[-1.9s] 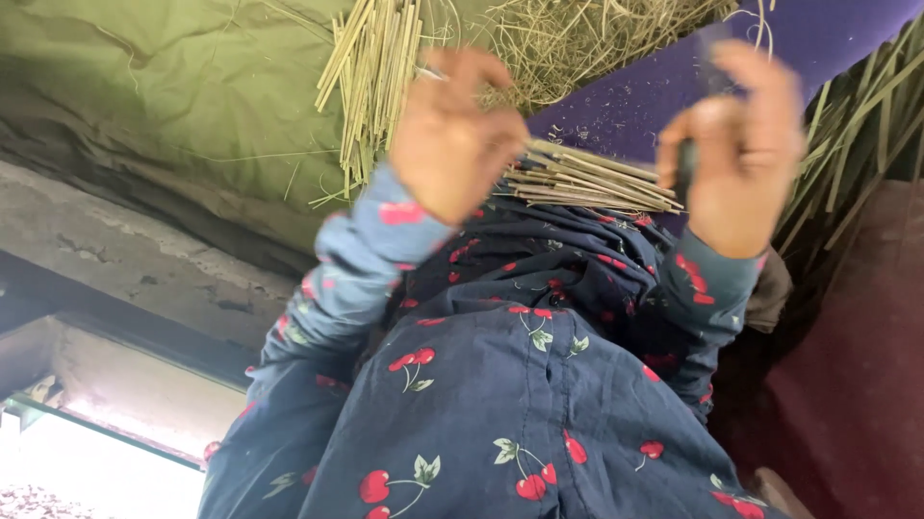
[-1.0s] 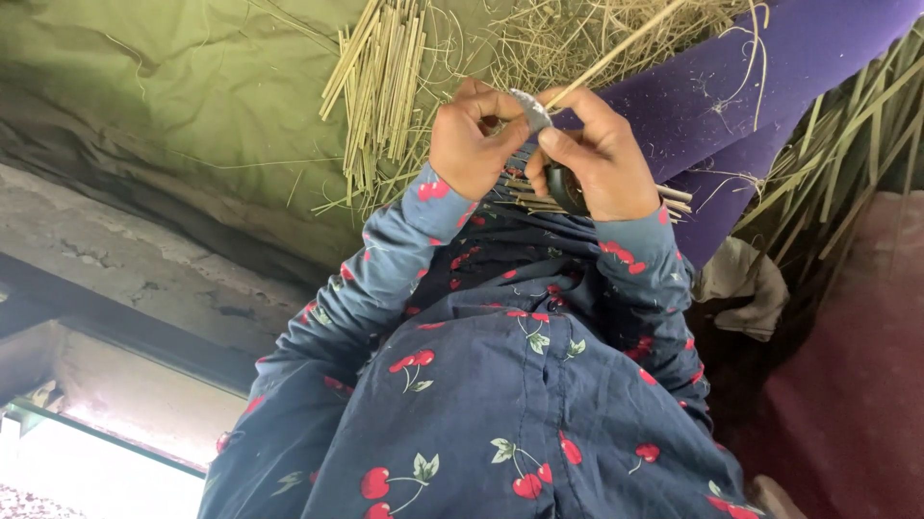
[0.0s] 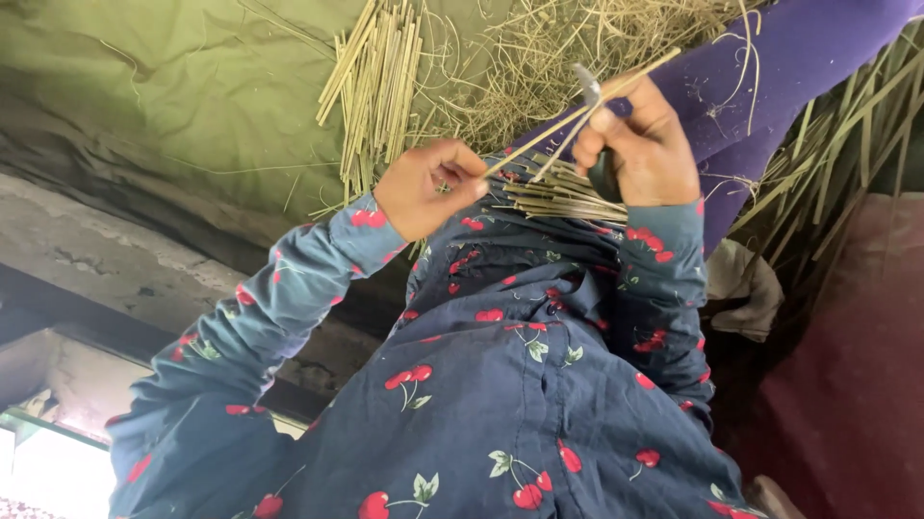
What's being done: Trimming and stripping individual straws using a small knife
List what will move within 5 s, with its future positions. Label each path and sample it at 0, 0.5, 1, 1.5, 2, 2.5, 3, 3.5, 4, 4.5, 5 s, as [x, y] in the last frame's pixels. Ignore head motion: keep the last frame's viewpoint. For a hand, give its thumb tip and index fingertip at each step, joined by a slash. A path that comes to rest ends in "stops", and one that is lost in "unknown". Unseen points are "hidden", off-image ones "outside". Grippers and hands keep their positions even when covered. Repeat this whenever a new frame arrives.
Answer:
small knife with black handle: [599, 130] [617, 111] [735, 34] [562, 95] [480, 167] [540, 131] [693, 79] [499, 165] [609, 123] [512, 154] [683, 90]
thin straw stick: [580, 112] [572, 120] [515, 37] [510, 63] [539, 83] [554, 98] [551, 107] [559, 91] [540, 83] [548, 104] [555, 109]
left hand: [479, 191]/[480, 179] [483, 190]/[480, 194] [442, 156]/[446, 156] [446, 155]/[452, 153] [464, 167]/[460, 185] [480, 175]/[481, 183] [449, 185]/[458, 178] [476, 173]/[475, 179] [462, 169]/[461, 163] [475, 179]/[474, 172] [463, 185]/[465, 179]
right hand: [596, 113]/[597, 107] [622, 101]/[620, 82] [710, 60]/[737, 31] [560, 105]/[527, 95] [477, 165]/[469, 146] [536, 129]/[531, 116] [715, 41]/[720, 30] [499, 162]/[486, 149] [616, 91]/[595, 74] [507, 152]/[498, 139] [698, 58]/[701, 51]

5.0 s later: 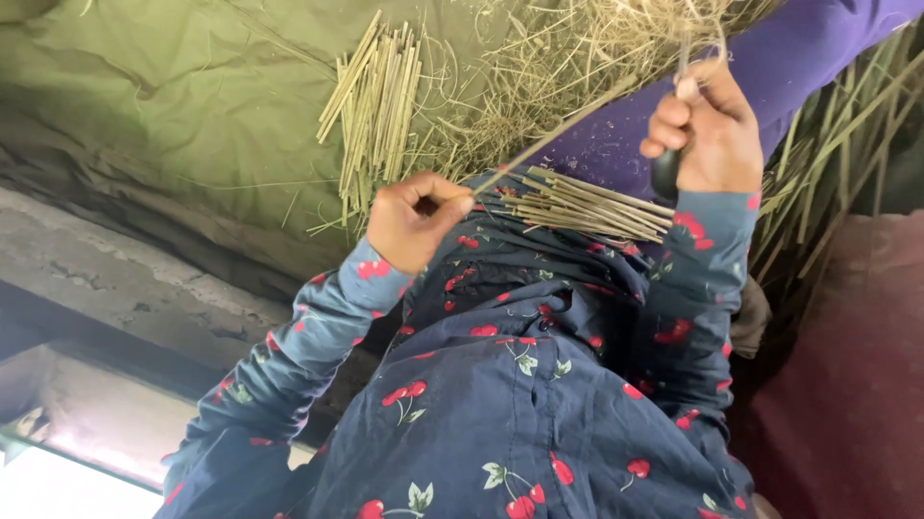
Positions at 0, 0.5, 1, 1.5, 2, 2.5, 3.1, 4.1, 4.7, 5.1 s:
small knife with black handle: [674, 118] [499, 206] [607, 136] [543, 152] [682, 108] [649, 147] [629, 152] [590, 157] [572, 164] [577, 161]
thin straw stick: [552, 137] [558, 122] [571, 144] [513, 155] [472, 176] [500, 136] [509, 126] [520, 150] [513, 150] [523, 170]
left hand: [464, 208]/[465, 204] [470, 206]/[476, 206] [481, 215]/[490, 214] [511, 153]/[515, 134] [469, 183]/[478, 177] [513, 130]/[537, 100] [573, 129]/[576, 83] [567, 137]/[573, 117] [557, 127]/[556, 153] [570, 138]/[565, 169]
right hand: [688, 87]/[690, 82] [499, 206]/[495, 194] [605, 126]/[605, 115] [539, 153]/[538, 140] [701, 88]/[692, 78] [614, 121]/[653, 72] [601, 151]/[629, 67] [587, 150]/[593, 124] [574, 166]/[581, 122] [576, 175]/[584, 125]

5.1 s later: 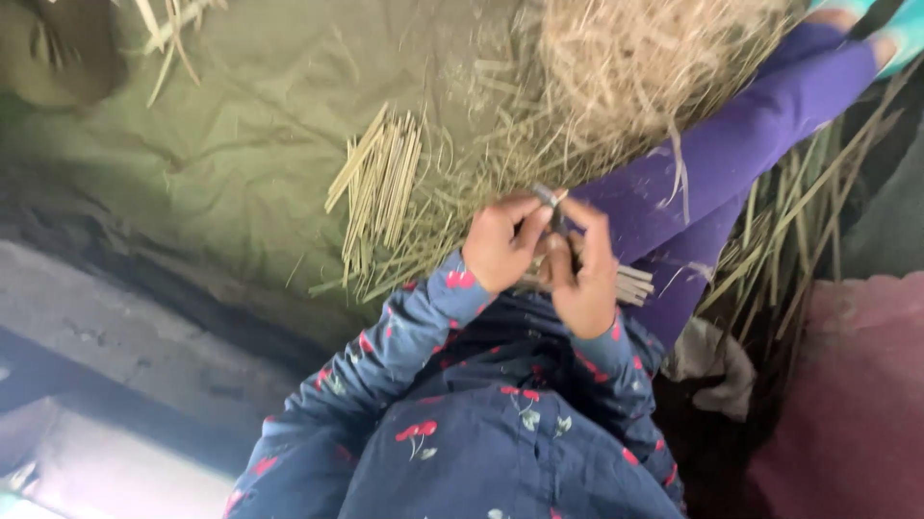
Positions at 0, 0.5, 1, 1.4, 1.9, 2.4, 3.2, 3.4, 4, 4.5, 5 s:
small knife with black handle: [560, 223] [563, 215] [559, 228] [557, 228] [556, 224] [581, 229] [679, 230] [683, 210] [539, 237] [625, 193] [526, 255]
thin straw stick: [513, 231] [518, 218] [517, 225] [510, 231] [504, 231] [516, 240] [547, 206] [563, 197] [587, 174] [556, 217] [560, 192]
left hand: [552, 204]/[549, 230] [546, 209]/[554, 204] [553, 213]/[546, 234] [550, 216]/[547, 234] [544, 213]/[542, 213] [511, 179]/[521, 165] [462, 191]/[447, 186] [479, 226]/[491, 220] [516, 233]/[516, 230] [479, 273]/[482, 271] [493, 255]/[497, 261]
right hand: [560, 236]/[564, 193] [560, 231]/[573, 186] [559, 230]/[566, 188] [557, 236]/[562, 199] [556, 235]/[554, 202] [551, 246]/[548, 215] [636, 227]/[647, 206] [649, 193]/[670, 170] [536, 227]/[526, 217] [635, 178]/[629, 185] [519, 254]/[513, 241]

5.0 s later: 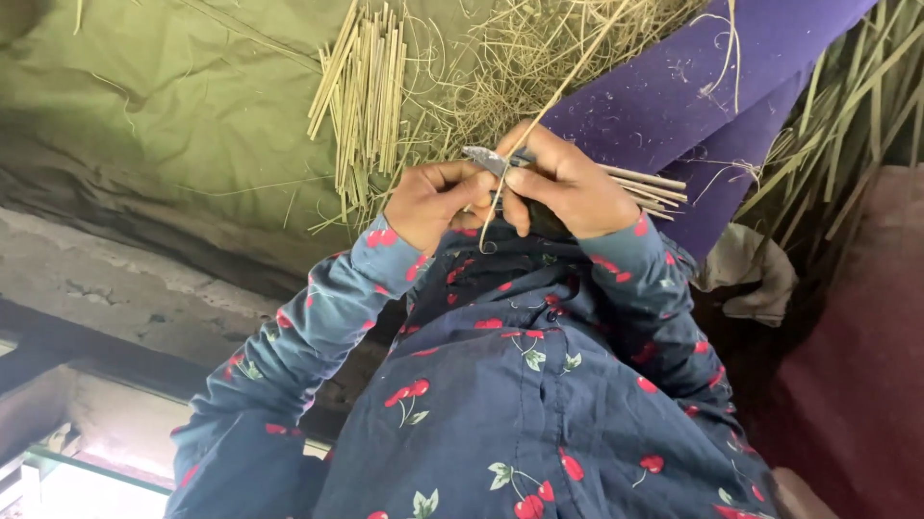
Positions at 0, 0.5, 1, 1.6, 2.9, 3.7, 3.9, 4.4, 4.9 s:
small knife with black handle: [518, 182] [579, 131] [665, 79] [603, 96] [709, 92] [643, 112] [627, 117] [679, 124] [711, 139]
thin straw stick: [556, 97] [564, 114] [532, 111] [534, 114] hidden hidden hidden hidden hidden
left hand: [483, 184]/[489, 192] [478, 208]/[488, 207] [457, 202]/[461, 196] [456, 191]/[460, 180] [353, 134]/[365, 118] [443, 121]/[463, 113] [542, 151]/[535, 149] [534, 152]/[536, 152] [522, 180]/[521, 176]
right hand: [511, 181]/[501, 166] [572, 121]/[578, 114] [720, 36]/[678, 30] [600, 70]/[599, 54] [731, 54]/[734, 37] [645, 100]/[644, 76] [627, 114]/[615, 99] [682, 107]/[673, 104] [714, 130]/[719, 120]

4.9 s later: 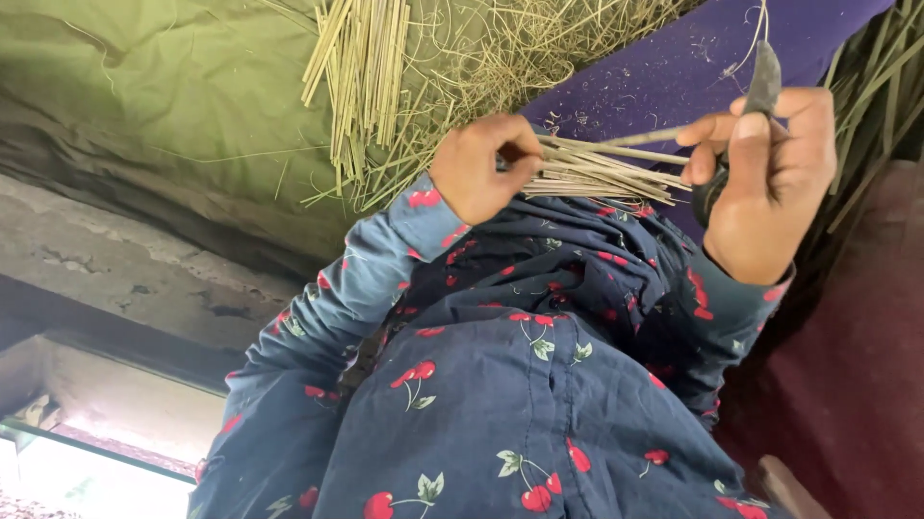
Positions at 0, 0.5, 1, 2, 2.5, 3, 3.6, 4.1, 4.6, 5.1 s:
small knife with black handle: [742, 133] [618, 147] [508, 144] [642, 59] [698, 67] [504, 126] [698, 37] [489, 127] [629, 78] [539, 94]
thin straw stick: [642, 138] [682, 1] [603, 49] [563, 95] outside [569, 17] [544, 75] [549, 36] [536, 38] [555, 43]
left hand: [532, 165]/[531, 160] [536, 137]/[535, 137] [485, 142]/[484, 157] [469, 187]/[472, 195] [446, 119]/[452, 126] [470, 129]/[472, 128] [437, 168]/[439, 175] [458, 145]/[461, 159] [445, 150]/[438, 162] [466, 144]/[460, 153]
right hand: [746, 124]/[753, 112] [612, 148]/[615, 102] [508, 137]/[494, 125] [649, 27]/[647, 11] [655, 40]/outside [498, 122]/[490, 104] [708, 3]/outside [496, 122]/[474, 105] [655, 46]/[625, 0] [537, 85]/[527, 68]

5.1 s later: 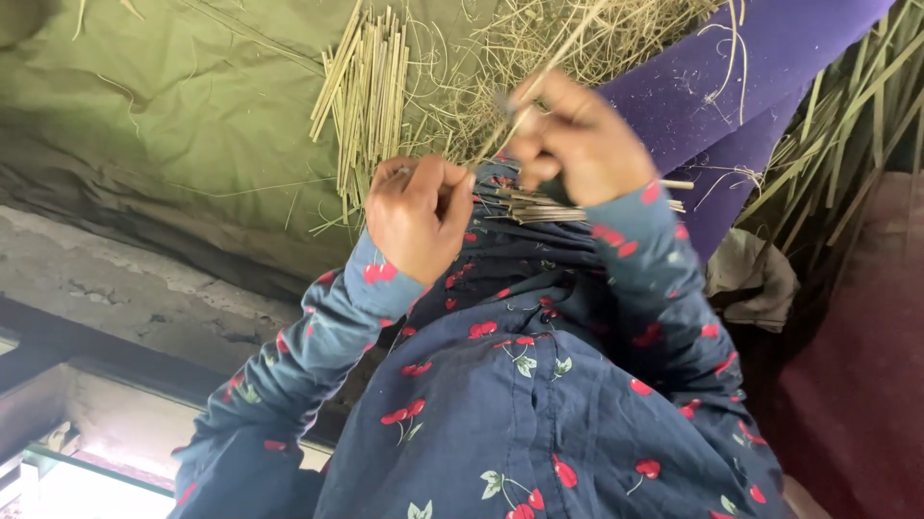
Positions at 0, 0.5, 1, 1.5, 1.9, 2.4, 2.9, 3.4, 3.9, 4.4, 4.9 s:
small knife with black handle: [527, 130] [513, 165] [533, 137] [600, 129] [547, 144] [686, 58] [581, 145] [590, 143] [549, 152] [627, 108] [492, 173]
thin straw stick: [537, 85] [528, 98] [526, 110] [519, 109] [536, 112] [549, 115] [531, 91] [537, 128] [583, 82] [568, 121] [520, 116]
left hand: [462, 178]/[456, 186] [447, 167]/[450, 183] [450, 173]/[455, 178] [437, 179]/[441, 190] [454, 185]/[455, 197] [448, 158]/[447, 163] [529, 94]/[535, 66] [524, 134]/[553, 121] [521, 151]/[534, 165] [494, 189]/[503, 210] [458, 189]/[463, 181]
right hand: [525, 121]/[514, 107] [516, 144]/[491, 119] [526, 125]/[516, 111] [600, 79]/[586, 51] [543, 127]/[530, 113] [619, 85]/[645, 34] [541, 112]/[537, 103] [592, 114]/[568, 78] [545, 144]/[528, 122] [631, 86]/[621, 66] [490, 172]/[482, 168]

